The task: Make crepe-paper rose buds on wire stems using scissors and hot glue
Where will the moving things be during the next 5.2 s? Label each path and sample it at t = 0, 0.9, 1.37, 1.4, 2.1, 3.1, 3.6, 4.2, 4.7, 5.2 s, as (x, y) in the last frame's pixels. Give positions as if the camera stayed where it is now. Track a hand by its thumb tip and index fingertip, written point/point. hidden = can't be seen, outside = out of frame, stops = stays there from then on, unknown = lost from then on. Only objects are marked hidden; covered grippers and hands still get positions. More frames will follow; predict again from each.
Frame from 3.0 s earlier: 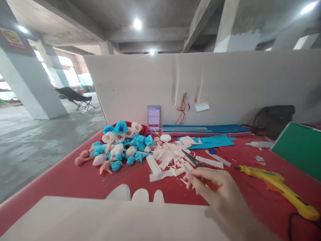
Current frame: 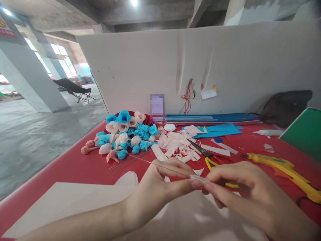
wire stem with pale pink paper bud: (196, 178) (195, 174) (197, 195) (198, 195) (165, 137) (155, 128) (157, 130) (157, 130) (179, 156) (181, 159)
left hand: (204, 184)/(211, 187) (196, 178)/(203, 175) (205, 204)/(208, 201) (205, 203)/(207, 200) (167, 139)/(169, 143) (156, 127)/(158, 129) (157, 129)/(160, 132) (157, 130)/(161, 133) (174, 156)/(182, 154) (177, 161)/(182, 158)
right hand: (201, 183)/(212, 204) (205, 160)/(201, 169) (216, 142)/(218, 146) (217, 143)/(219, 145) (226, 130)/(224, 133) (197, 111)/(197, 113) (188, 96)/(192, 102) (188, 95)/(195, 110) (177, 114)/(183, 130) (173, 126)/(191, 131)

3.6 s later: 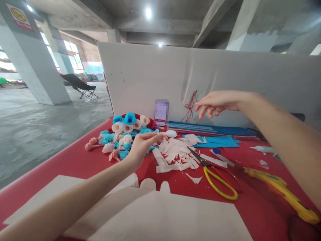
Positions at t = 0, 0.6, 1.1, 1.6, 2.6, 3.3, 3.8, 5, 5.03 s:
wire stem with pale pink paper bud: (163, 135) (163, 135) (184, 161) (185, 163) (184, 164) (184, 163) (171, 146) (171, 142) (172, 142)
left hand: (163, 134)/(165, 137) (163, 135)/(166, 138) (180, 160)/(188, 159) (182, 166)/(186, 163) (180, 167)/(186, 165) (180, 166)/(186, 162) (172, 150)/(177, 150) (172, 147)/(175, 148) (172, 148)/(175, 148)
right hand: (193, 107)/(197, 113) (195, 107)/(199, 121) (184, 123)/(188, 137) (180, 133)/(195, 139) (188, 140)/(187, 140) (180, 136)/(178, 139) (193, 135)/(195, 136) unknown

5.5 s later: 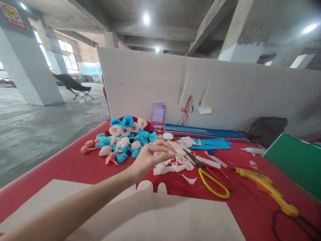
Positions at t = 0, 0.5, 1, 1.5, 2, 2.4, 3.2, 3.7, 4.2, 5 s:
wire stem with pale pink paper bud: (177, 154) (188, 180) (198, 193) (200, 187) (201, 191) (204, 198) (202, 205) (196, 188) (195, 186) (187, 184)
left hand: (175, 156)/(177, 158) (191, 184)/(193, 189) (202, 199)/(209, 206) (203, 193)/(210, 210) (202, 195)/(208, 208) (205, 205)/(211, 209) (206, 209)/(212, 210) (197, 191)/(199, 196) (198, 191)/(199, 191) (190, 187)/(189, 191)

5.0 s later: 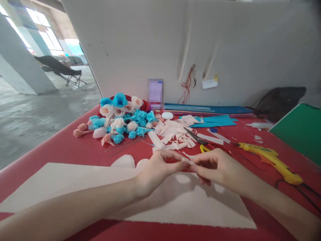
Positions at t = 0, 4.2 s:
wire stem with pale pink paper bud: (187, 161) (191, 174)
yellow hot glue gun: (268, 156) (241, 153)
left hand: (190, 163)/(189, 168) (188, 174)/(194, 177)
right hand: (189, 168)/(198, 182) (229, 163)/(248, 169)

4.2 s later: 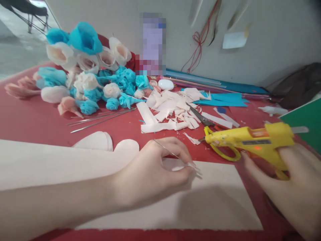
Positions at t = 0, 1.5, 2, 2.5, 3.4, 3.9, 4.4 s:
wire stem with pale pink paper bud: (194, 168) (197, 167) (197, 168) (196, 165) (199, 147) (196, 145) (195, 147)
yellow hot glue gun: (258, 142) hidden hidden hidden (234, 117) (232, 120) (240, 118)
left hand: (190, 168)/(198, 174) (195, 168)/(200, 174) (196, 169)/(200, 176) (193, 167)/(195, 171) (203, 146)/(198, 151) (199, 143)/(197, 150) (198, 143)/(196, 151)

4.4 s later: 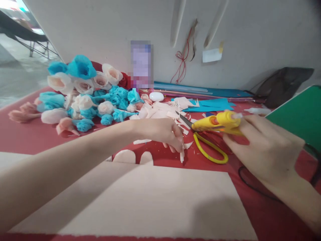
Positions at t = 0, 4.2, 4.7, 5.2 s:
wire stem with pale pink paper bud: (182, 154) (186, 147) (178, 131) (195, 164)
yellow hot glue gun: (220, 124) (268, 110) (257, 122) (240, 141)
left hand: (184, 150)/(183, 157) (185, 150)/(183, 154) (182, 138)/(181, 147) (197, 170)/(198, 174)
right hand: (226, 127)/(231, 120) (247, 130)/(254, 122) unknown

